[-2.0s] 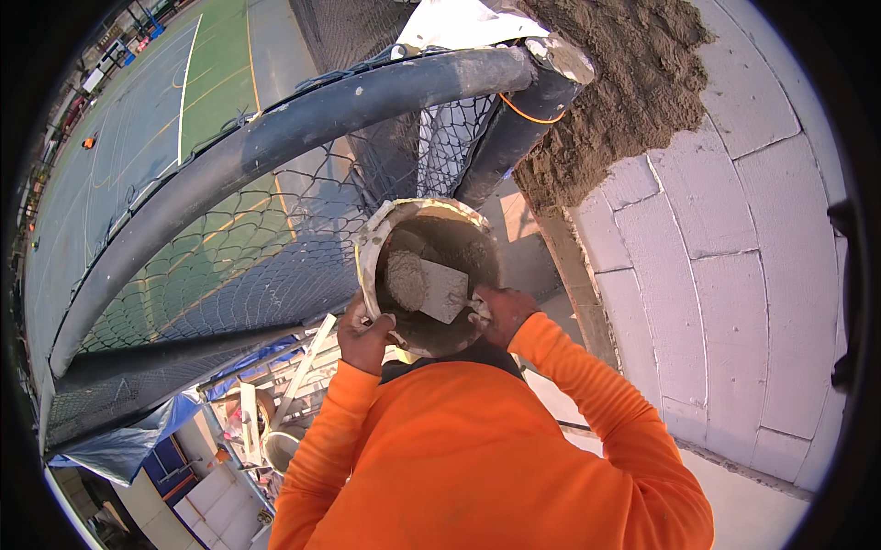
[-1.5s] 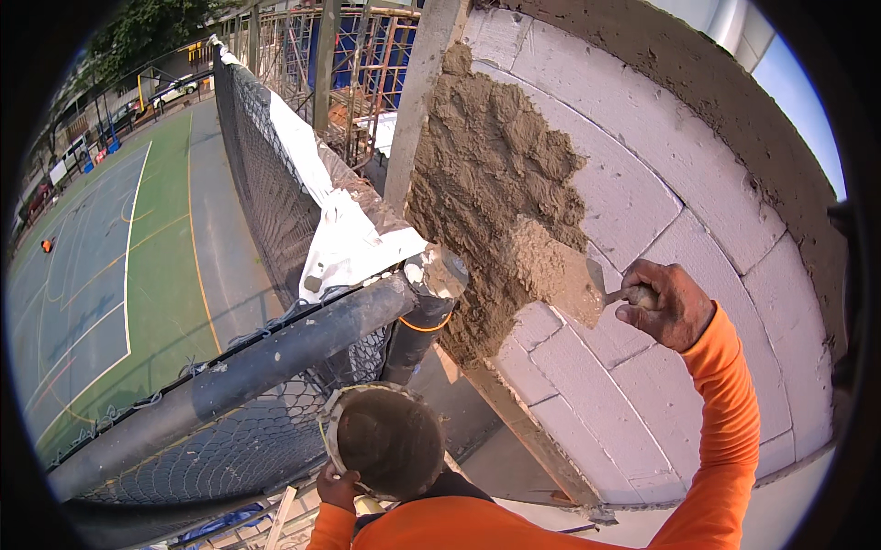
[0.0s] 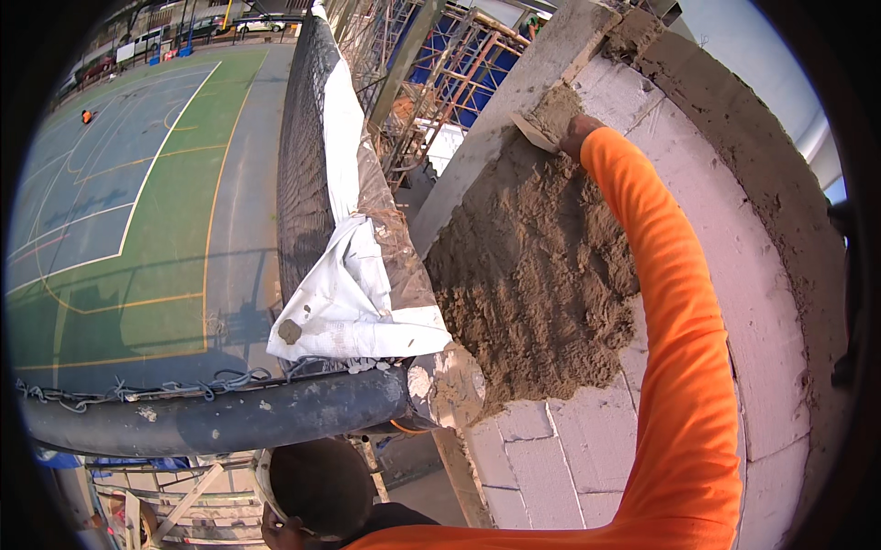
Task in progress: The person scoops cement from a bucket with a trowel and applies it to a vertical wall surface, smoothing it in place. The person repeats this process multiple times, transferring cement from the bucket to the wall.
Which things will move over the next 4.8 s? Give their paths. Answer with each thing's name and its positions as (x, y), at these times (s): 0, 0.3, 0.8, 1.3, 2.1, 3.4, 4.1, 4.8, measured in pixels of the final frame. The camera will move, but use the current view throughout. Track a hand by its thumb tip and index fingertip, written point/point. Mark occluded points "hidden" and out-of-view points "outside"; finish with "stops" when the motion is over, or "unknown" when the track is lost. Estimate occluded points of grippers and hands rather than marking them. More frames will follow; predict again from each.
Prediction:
cement-stained bucket with yellow handle: (317, 488) (316, 487) (308, 483) (300, 489) (297, 483) (299, 502) (295, 508) (304, 516)
steel trowel with wooden handle: (538, 135) (557, 105) (581, 71) (508, 144) (562, 250) (303, 493) (290, 523) (276, 498)
left hand: (296, 520)/(289, 501) (294, 522)/(286, 501) (286, 520)/(279, 499) (284, 525)/(275, 506) (281, 517)/(274, 508) (266, 528)/(263, 502) (251, 533)/(251, 507) (255, 534)/(257, 512)
right hand: (559, 148)/(573, 143) (579, 120)/(590, 118) (613, 107)/(600, 116) (521, 151)/(530, 151) (603, 333)/(613, 334) (323, 526)/(327, 513) (326, 549)/(325, 530) (299, 526)/(306, 514)

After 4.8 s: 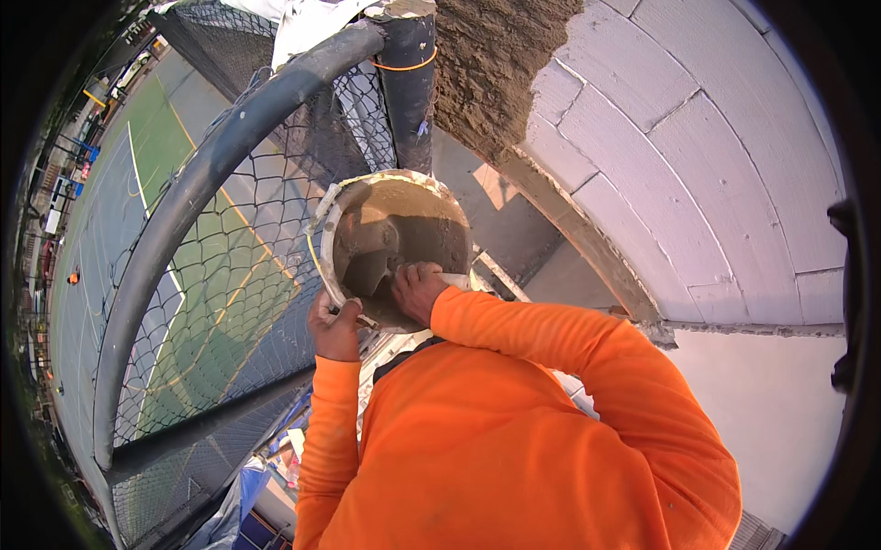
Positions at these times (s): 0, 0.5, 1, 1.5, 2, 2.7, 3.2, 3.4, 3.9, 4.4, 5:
cement-stained bucket with yellow handle: (392, 250) (401, 258) (410, 253) (441, 245) (459, 222) (474, 217) (461, 215) (456, 208) (467, 200) (467, 218) (484, 200)
steel trowel with wooden handle: (372, 269) (419, 272) (414, 257) (543, 138) outside (527, 225) (452, 248) (461, 223) (545, 92) outside (498, 183)
left hand: (357, 301)/(350, 277) (373, 308)/(371, 283) (374, 299)/(368, 279) (407, 287)/(403, 274) (433, 262)/(426, 253) (445, 253)/(440, 233) (429, 263)/(428, 242) (417, 254)/(414, 233) (428, 241)/(426, 228) (435, 258)/(429, 249) (438, 239)/(439, 219)
right hand: (406, 289)/(407, 271) (447, 308)/(449, 295) (461, 284)/(457, 266) (605, 171)/(605, 149) outside (565, 249)/(567, 236) (468, 277)/(475, 264) (506, 258)/(508, 241) (615, 127)/(616, 103) outside (535, 222)/(535, 206)

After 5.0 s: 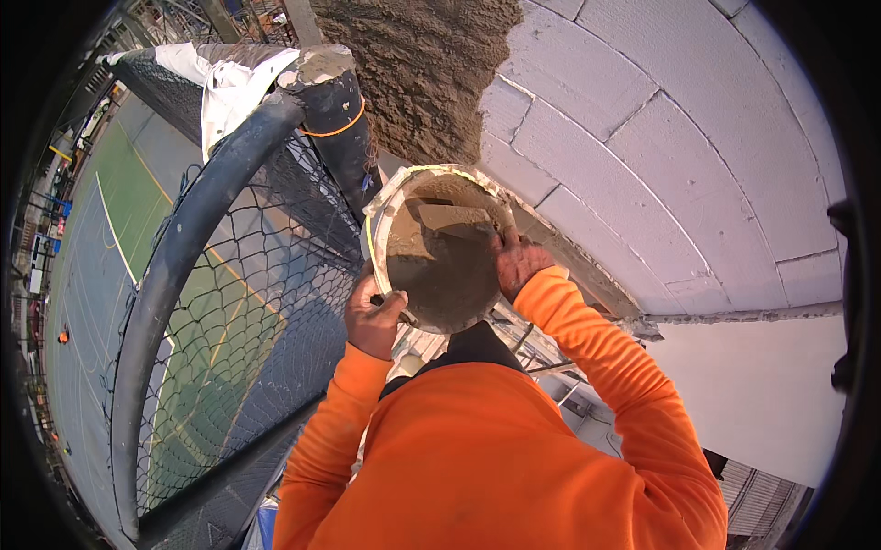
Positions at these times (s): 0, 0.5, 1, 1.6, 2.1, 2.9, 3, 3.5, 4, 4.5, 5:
cement-stained bucket with yellow handle: (439, 249) (416, 259) (422, 267) (442, 264) (439, 258) (451, 238) (449, 242) (442, 265) (449, 264) (446, 267) (435, 253)
steel trowel with wooden handle: (454, 223) (397, 271) (423, 266) (430, 284) (481, 211) (496, 50) (485, 41) (486, 2) outside outside (508, 226)
left hand: (399, 297)/(397, 276) (375, 315)/(368, 284) (391, 316)/(383, 305) (404, 310)/(400, 301) (393, 305)/(390, 287) (420, 283)/(414, 272) (418, 284)/(412, 272) (416, 308)/(410, 298) (422, 306)/(417, 294) (423, 312)/(413, 293) (405, 304)/(397, 287)
right hand: (497, 258)/(495, 239) (435, 302)/(426, 283) (450, 294)/(454, 281) (460, 307)/(462, 283) (562, 247)/(563, 206) (555, 69)/(557, 56) (534, 58)/(538, 46) (542, 12)/outside outside outside (553, 250)/(554, 235)

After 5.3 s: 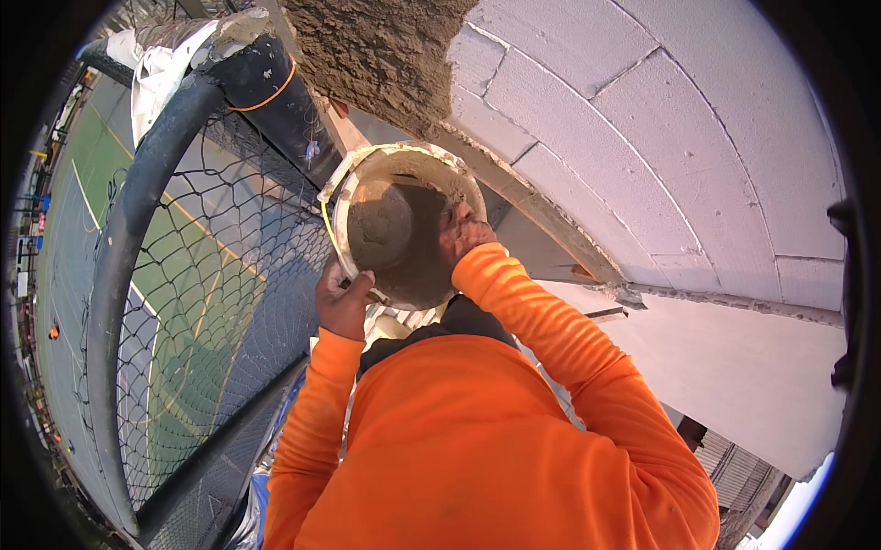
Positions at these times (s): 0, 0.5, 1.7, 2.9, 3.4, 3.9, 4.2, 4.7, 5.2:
cement-stained bucket with yellow handle: (406, 224) (374, 245) (396, 244) (422, 247) (468, 188) stops
steel trowel with wooden handle: (447, 213) (358, 282) (407, 236) (524, 335) (524, 311) (490, 272) (456, 284) (428, 290) (476, 262)
left hand: (367, 274)/(361, 251) (331, 299)/(323, 264) (352, 288)/(349, 274) (417, 252)/(409, 256) (417, 297)/(405, 290) (374, 412)/(360, 411) (397, 433)/(383, 432) (403, 452)/(391, 462) (391, 461)/(390, 465)
right hand: (450, 236)/(451, 221) (387, 288)/(382, 269) (469, 269)/(482, 239) (538, 357)/(547, 353) (546, 335)/(554, 328) (518, 285)/(525, 271) (488, 291)/(491, 275) (448, 285)/(443, 272) (494, 271)/(497, 254)

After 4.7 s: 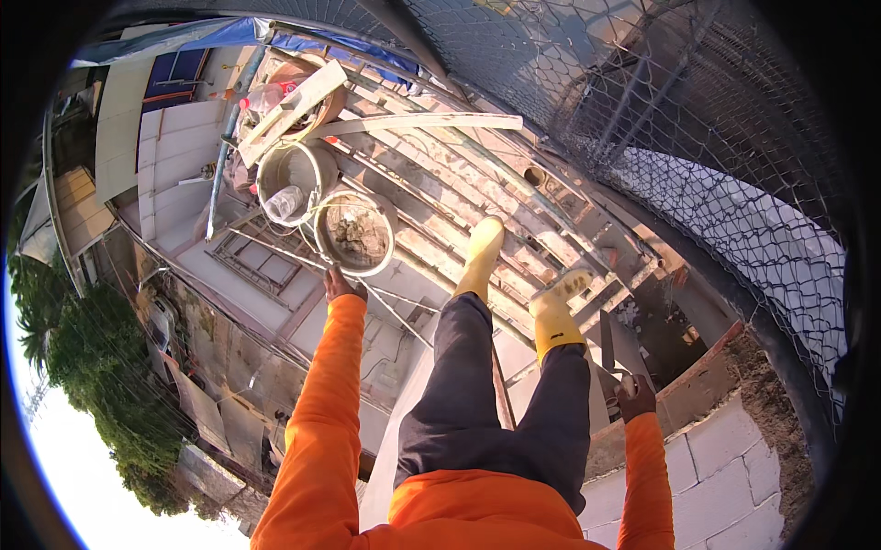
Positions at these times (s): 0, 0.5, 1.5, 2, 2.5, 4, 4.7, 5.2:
steel trowel with wooden handle: (608, 349) (614, 386) (584, 399) (544, 400) (591, 340) (606, 302) (610, 296) (607, 304)
white bucket filled with cement: (355, 231) (357, 230) (538, 232) (596, 298) (602, 306) (593, 295) (601, 300) (601, 300)
left hand: (359, 284)/(336, 264) (328, 245)/(319, 240) (531, 278)/(518, 256) (596, 322)/(586, 294) (574, 271)/(583, 249) (594, 251)/(594, 247) (464, 168)/(449, 171) (283, 210)/(273, 207)
right hand: (618, 388)/(629, 379) (609, 416)/(620, 414) (575, 428)/(584, 428) (525, 424)/(528, 424) (570, 365)/(571, 365) (588, 321)/(588, 322) (594, 314)/(598, 312) (604, 318)/(611, 309)

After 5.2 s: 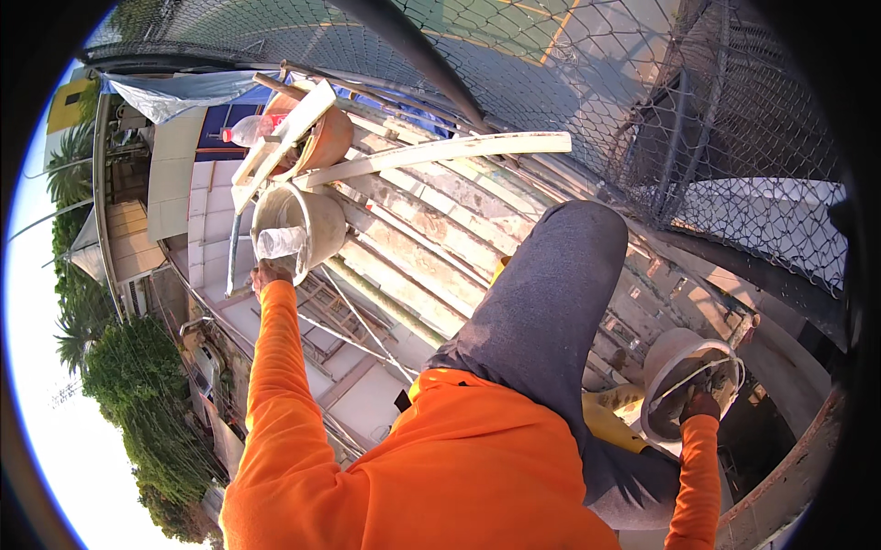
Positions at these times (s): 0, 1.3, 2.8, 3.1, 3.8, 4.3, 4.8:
steel trowel with wooden handle: (692, 386) (696, 395) (701, 366) (698, 365) (703, 364) (705, 379) (705, 379)
clear plastic cup: (281, 242) (287, 221) (710, 264) (702, 426) (695, 438) (302, 135) (280, 230)
left hand: (276, 266)/(267, 262) (292, 221)/(291, 225) (647, 252)/(653, 246) (708, 387)/(700, 383) (701, 396)/(695, 396) (276, 124)/(269, 132) (278, 235)/(273, 236)
right hand: (689, 406)/(696, 393) (695, 404)/(704, 387) (680, 396)/(682, 392) (685, 397)/(687, 395) (691, 394)/(688, 395) (723, 425)/(724, 422) (705, 392)/(708, 383)

